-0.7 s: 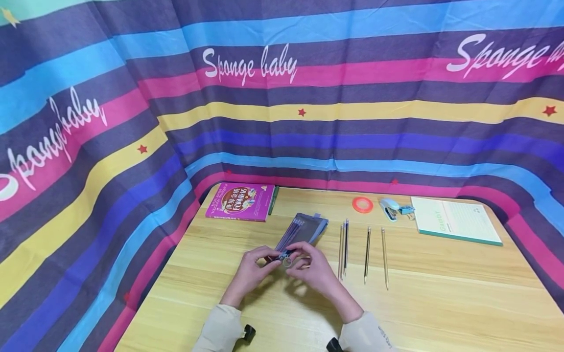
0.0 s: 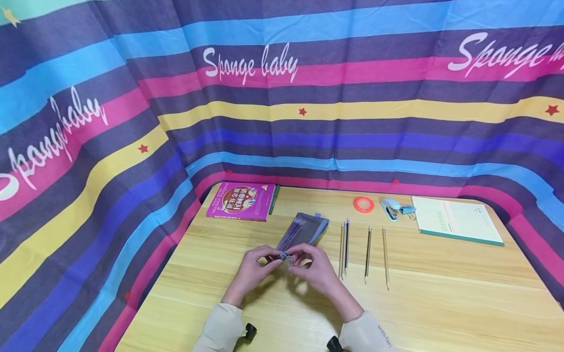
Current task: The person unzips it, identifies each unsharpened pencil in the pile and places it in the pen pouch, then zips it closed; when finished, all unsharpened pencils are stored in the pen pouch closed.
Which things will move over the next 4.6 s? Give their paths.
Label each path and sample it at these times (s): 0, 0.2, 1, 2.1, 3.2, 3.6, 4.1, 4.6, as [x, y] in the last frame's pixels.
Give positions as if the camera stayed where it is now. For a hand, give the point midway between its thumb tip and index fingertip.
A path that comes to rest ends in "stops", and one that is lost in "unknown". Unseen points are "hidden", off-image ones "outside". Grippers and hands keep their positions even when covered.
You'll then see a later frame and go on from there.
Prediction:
right hand: [286, 265] [287, 263] [287, 258] [289, 253] [288, 252] [288, 253] [292, 254] [298, 252]

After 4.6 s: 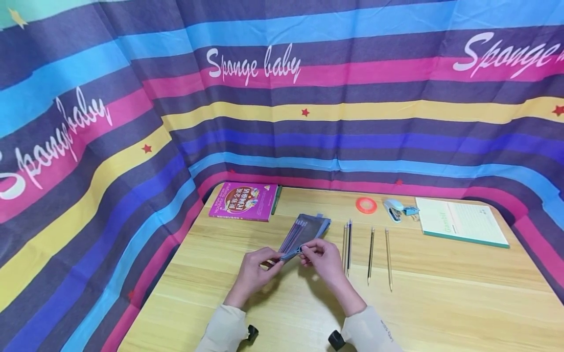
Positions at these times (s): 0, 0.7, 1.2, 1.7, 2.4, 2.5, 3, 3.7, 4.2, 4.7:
blue-gray mesh pen pouch: [300, 239] [299, 240] [299, 240] [300, 239] [301, 239] [300, 239] [288, 241] stops
left hand: [283, 264] [281, 264] [278, 264] [285, 261] [281, 261] [280, 262] [254, 257] stops
right hand: [301, 252] [309, 248] [312, 247] [311, 249] [310, 251] [311, 251] [327, 241] [328, 241] [327, 238] [324, 242]

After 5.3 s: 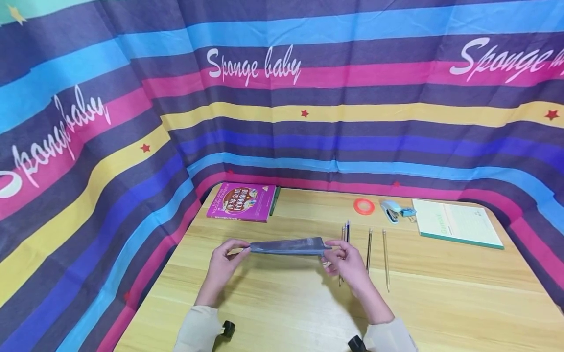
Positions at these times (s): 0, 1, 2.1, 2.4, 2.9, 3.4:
left hand: [247, 251] [247, 250] [250, 251] [250, 251] [249, 248] [255, 225]
right hand: [324, 252] [319, 260] [317, 264] [317, 265] [317, 263] [344, 234]

